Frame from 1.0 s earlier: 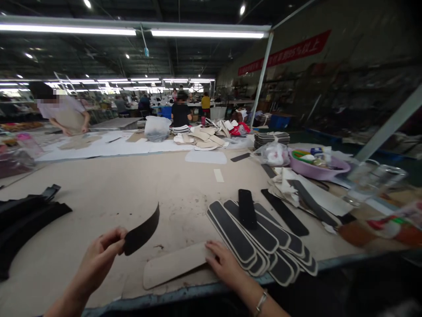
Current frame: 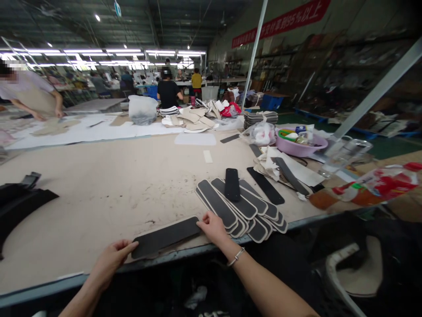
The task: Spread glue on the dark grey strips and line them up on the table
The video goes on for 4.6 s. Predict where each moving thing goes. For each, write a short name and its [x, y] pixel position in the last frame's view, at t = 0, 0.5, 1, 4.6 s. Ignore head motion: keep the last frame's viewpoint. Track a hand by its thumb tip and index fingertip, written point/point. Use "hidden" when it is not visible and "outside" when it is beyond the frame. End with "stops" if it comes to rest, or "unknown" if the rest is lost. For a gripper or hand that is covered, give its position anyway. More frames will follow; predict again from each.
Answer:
left hand: [141, 241]/[131, 252] [142, 240]/[136, 249] [140, 242]/[138, 248] [196, 246]/[186, 226]
right hand: [200, 224]/[202, 222] [199, 224]/[203, 225] [198, 226]/[203, 228] [192, 249]/[190, 231]

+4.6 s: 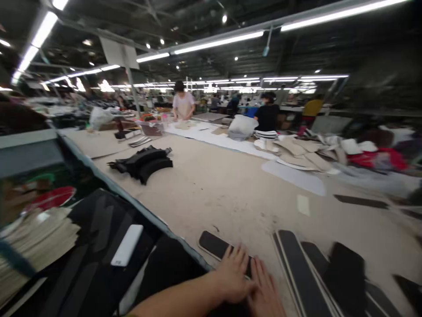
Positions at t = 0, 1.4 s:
dark grey strip: [224, 251] [294, 255]
beige backing piece: [220, 257] [290, 264]
left hand: [260, 289]/[252, 256] [240, 240]/[242, 229]
right hand: [246, 285]/[249, 264] [330, 282]/[316, 290]

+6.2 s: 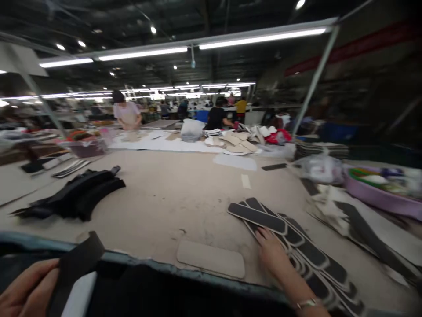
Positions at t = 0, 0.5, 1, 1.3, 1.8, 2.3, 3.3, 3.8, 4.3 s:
dark grey strip: hidden [189, 246] [202, 276] [203, 257] [208, 256] [209, 257] [208, 255] [208, 255] [206, 253]
right hand: [261, 247]/[253, 234] [230, 259]/[229, 271] [246, 283]/[245, 276] [242, 261]/[247, 260] [242, 260]/[245, 260] [243, 259]/[243, 262] [244, 258]/[244, 259] [245, 253]/[246, 249] [205, 267]/[213, 244]

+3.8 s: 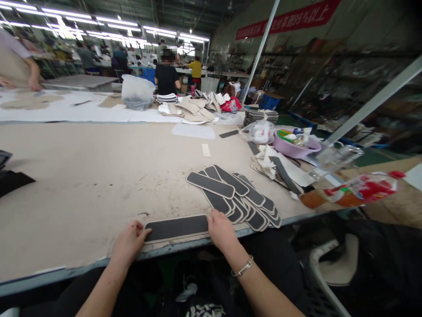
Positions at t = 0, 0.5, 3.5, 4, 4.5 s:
dark grey strip: [177, 228] [174, 227] [209, 194] stops
beige backing piece: [177, 238] [175, 236] [204, 197] stops
right hand: [210, 216]/[210, 212] [174, 244]/[179, 219] [254, 169]/[256, 167] [263, 149]/[265, 141] unknown

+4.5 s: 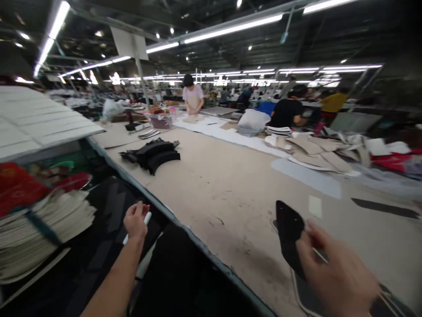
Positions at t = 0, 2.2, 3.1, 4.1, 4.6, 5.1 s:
dark grey strip: hidden [189, 200] [230, 228] [244, 261] [237, 250] [236, 253]
left hand: [143, 203]/[145, 204] [174, 206]/[174, 208] [217, 234]/[210, 232] [212, 242]/[207, 245] [212, 231]/[204, 238] [209, 236]/[205, 243]

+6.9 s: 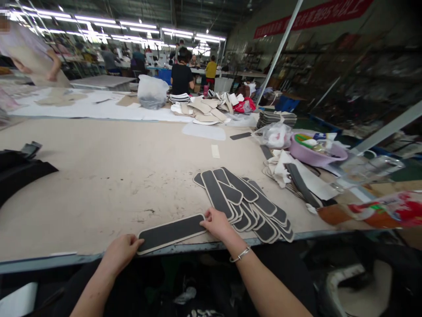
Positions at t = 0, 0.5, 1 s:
beige backing piece: [172, 242] [172, 249] [165, 254]
left hand: [141, 239]/[136, 252] [138, 246]/[137, 254] [140, 250]/[138, 255]
right hand: [203, 224]/[206, 220] [203, 227]/[204, 224] [182, 241]/[181, 224]

